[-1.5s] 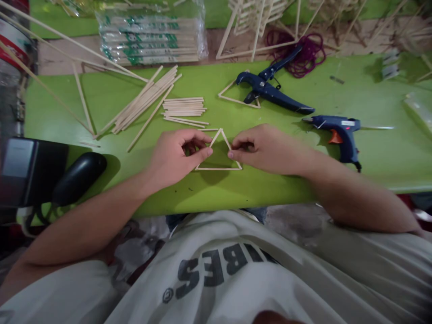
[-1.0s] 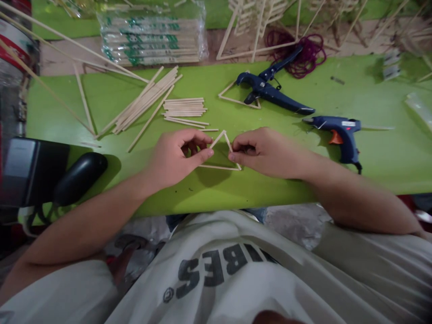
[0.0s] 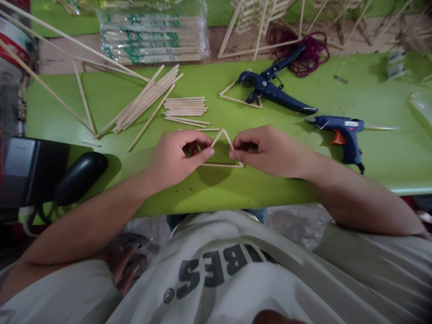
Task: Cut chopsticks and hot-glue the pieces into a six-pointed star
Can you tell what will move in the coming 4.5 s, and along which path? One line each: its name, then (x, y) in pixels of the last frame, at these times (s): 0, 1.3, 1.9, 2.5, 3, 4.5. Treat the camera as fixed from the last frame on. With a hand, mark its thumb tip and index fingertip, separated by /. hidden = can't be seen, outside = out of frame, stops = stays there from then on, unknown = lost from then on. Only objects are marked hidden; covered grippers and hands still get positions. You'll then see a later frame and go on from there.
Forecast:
left hand: (213, 150)/(212, 148) (198, 152)/(209, 157) (197, 154)/(209, 159) (196, 153)/(207, 161) (195, 151)/(206, 162) (210, 164)/(209, 149)
right hand: (228, 156)/(237, 160) (232, 154)/(226, 154) (229, 157)/(228, 158) (227, 167)/(227, 154) (226, 166)/(227, 155) (237, 156)/(238, 161)

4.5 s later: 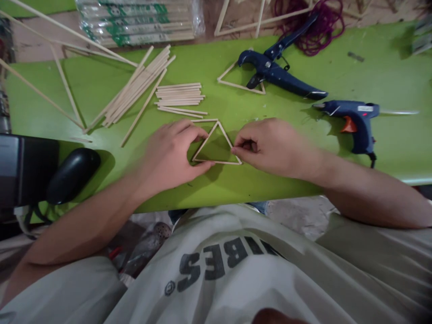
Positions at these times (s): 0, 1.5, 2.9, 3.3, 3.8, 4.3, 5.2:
left hand: (208, 158)/(207, 142) (208, 165)/(211, 140) (218, 173)/(218, 156) (217, 156)/(217, 161) (217, 155)/(217, 162) (218, 157)/(219, 157) (209, 152)/(212, 135)

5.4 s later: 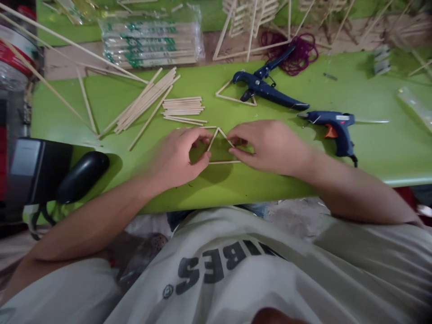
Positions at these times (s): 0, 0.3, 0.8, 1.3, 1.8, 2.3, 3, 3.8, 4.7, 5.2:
small chopstick triangle: (222, 150) (224, 152) (226, 149) (218, 138) (218, 143) (219, 143) (215, 136) (215, 126) (212, 136) (212, 138)
left hand: (207, 155)/(213, 140) (207, 151)/(211, 142) (214, 143)/(209, 129) (223, 148)/(215, 149) (212, 146)/(212, 146) (212, 145)/(210, 145) (210, 138)/(205, 141) (205, 134)/(201, 130) (201, 143)/(193, 129) (213, 144)/(202, 124)
right hand: (233, 147)/(229, 144) (236, 140)/(222, 130) (240, 140)/(233, 125) (234, 143)/(244, 123) (232, 146)/(222, 132) (232, 149)/(227, 152) (226, 147)/(229, 142) (225, 143)/(236, 128) (233, 135)/(234, 138) (231, 139)/(235, 138)

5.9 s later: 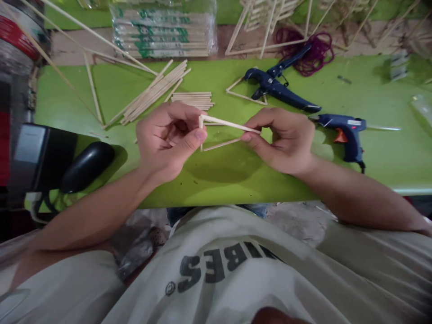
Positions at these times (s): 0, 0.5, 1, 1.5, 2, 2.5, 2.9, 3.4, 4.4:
small chopstick triangle: (221, 132) (221, 132) (220, 132) (219, 132) (221, 132) (223, 145) (223, 150) (223, 156) (223, 155)
left hand: (213, 137)/(207, 120) (210, 136)/(208, 118) (202, 133)/(201, 113) (206, 128)/(202, 113) (210, 128)/(204, 115) (222, 136)/(212, 113) (221, 142)/(216, 131) (213, 143)/(210, 142) (214, 143)/(210, 145)
right hand: (241, 138)/(243, 138) (241, 136)/(243, 136) (241, 136)/(243, 137) (240, 137)/(242, 138) (227, 154)/(232, 133) (228, 158)/(225, 143) (232, 148)/(234, 147) (234, 146)/(234, 148) (234, 143)/(232, 148)

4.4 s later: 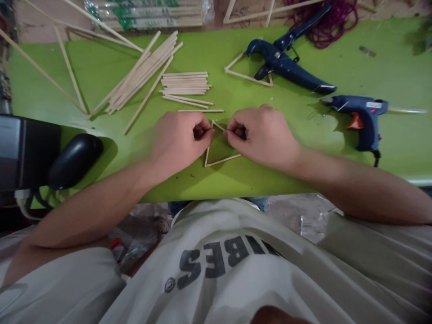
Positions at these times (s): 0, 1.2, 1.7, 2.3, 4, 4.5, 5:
right hand: (234, 132)/(232, 138) (232, 131)/(230, 138) (229, 131)/(228, 137) (233, 132)/(232, 140) (261, 119)/(265, 123) unknown

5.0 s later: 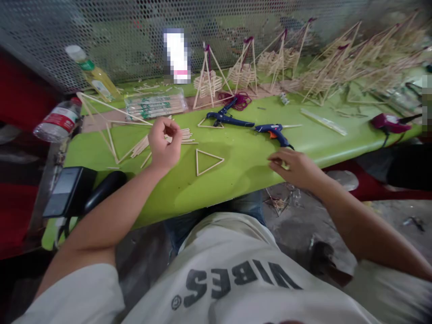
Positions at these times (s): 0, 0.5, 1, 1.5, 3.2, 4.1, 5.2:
small chopstick triangle: (206, 162) (206, 162) (206, 162) (206, 162) (206, 162) (207, 166) (188, 143)
left hand: (185, 128)/(178, 132) (185, 137)/(182, 141) (190, 140)/(187, 144) (188, 142)/(189, 144) (190, 149)/(193, 149) (186, 148)/(190, 147) (188, 135)/(181, 135)
right hand: (268, 161)/(260, 160) (233, 145)/(233, 147) (240, 139)/(240, 142) (238, 142)/(237, 144) unknown

